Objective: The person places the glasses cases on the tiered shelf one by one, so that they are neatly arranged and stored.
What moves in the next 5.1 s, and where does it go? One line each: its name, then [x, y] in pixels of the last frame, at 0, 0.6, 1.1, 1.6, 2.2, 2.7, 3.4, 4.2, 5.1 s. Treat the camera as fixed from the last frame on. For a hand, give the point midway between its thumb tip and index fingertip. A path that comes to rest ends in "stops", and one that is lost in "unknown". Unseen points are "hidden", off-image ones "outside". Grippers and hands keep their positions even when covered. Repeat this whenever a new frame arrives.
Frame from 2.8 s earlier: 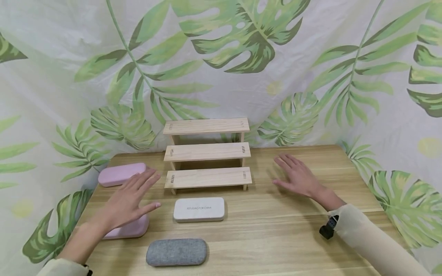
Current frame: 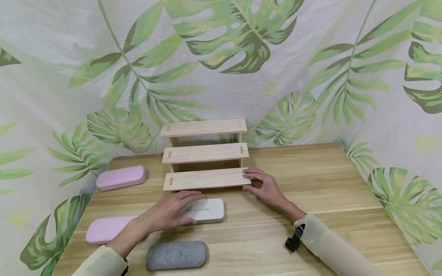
white glasses case: [198, 210] [198, 210] [198, 210] [198, 211] [197, 210] [197, 209] [195, 194] [198, 180] [206, 154]
left hand: [192, 207] [194, 211] [193, 211] [193, 211] [191, 211] [190, 208] [187, 194] [189, 180] [197, 154]

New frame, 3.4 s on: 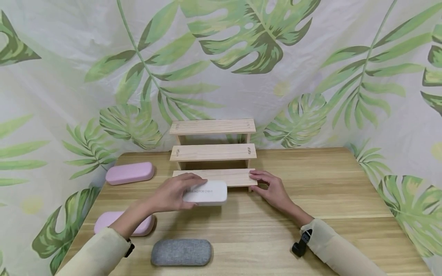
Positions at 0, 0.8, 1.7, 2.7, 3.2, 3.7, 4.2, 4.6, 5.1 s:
white glasses case: [202, 192] [205, 179] [214, 154] [222, 135] [225, 129] [226, 128] [231, 126] [235, 124] [238, 123]
left hand: [194, 192] [196, 178] [205, 153] [213, 135] [217, 130] [218, 128] [222, 126] [227, 123] [231, 123]

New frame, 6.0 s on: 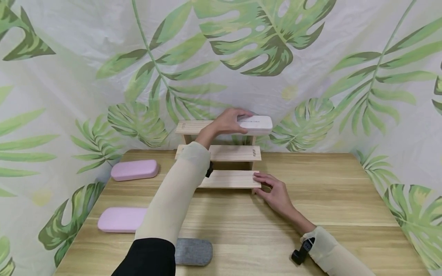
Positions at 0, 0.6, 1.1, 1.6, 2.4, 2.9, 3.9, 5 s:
left hand: [242, 124] [243, 124] [243, 123] [241, 121] [237, 123] [233, 133] [220, 158] [207, 199]

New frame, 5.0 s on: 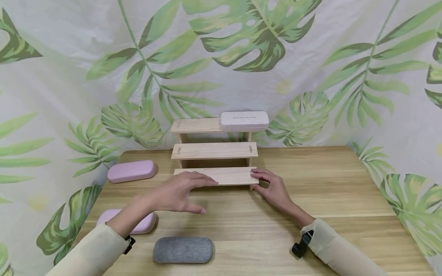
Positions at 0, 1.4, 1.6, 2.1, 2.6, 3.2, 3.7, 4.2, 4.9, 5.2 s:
gray fabric glasses case: [183, 250] [183, 250] [183, 250] [183, 250] [183, 250] [185, 248] [185, 247] [185, 245] [184, 236] [182, 227]
left hand: [204, 197] [186, 232] [184, 238] [184, 245] [183, 248] [184, 246] [184, 245] [182, 243] [181, 233] [178, 225]

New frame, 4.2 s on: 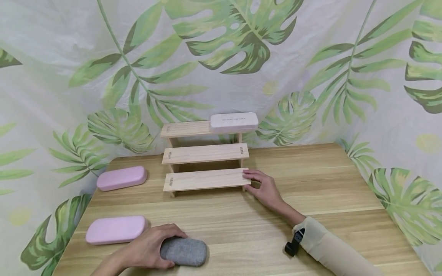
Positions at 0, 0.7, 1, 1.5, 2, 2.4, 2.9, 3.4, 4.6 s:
gray fabric glasses case: [178, 251] [177, 241] [175, 233] [171, 220] [166, 204] [162, 192] [163, 177] [165, 163] [171, 137]
left hand: [175, 248] [173, 239] [170, 231] [167, 218] [160, 204] [156, 191] [157, 177] [159, 163] [165, 137]

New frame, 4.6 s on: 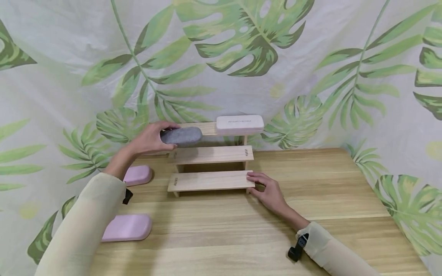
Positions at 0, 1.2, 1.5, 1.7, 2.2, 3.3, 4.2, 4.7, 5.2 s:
gray fabric glasses case: [178, 137] [183, 128] [186, 127] stops
left hand: [171, 137] [179, 127] [182, 127] [182, 127] [183, 126] [180, 122] [177, 140] [169, 154] [160, 169]

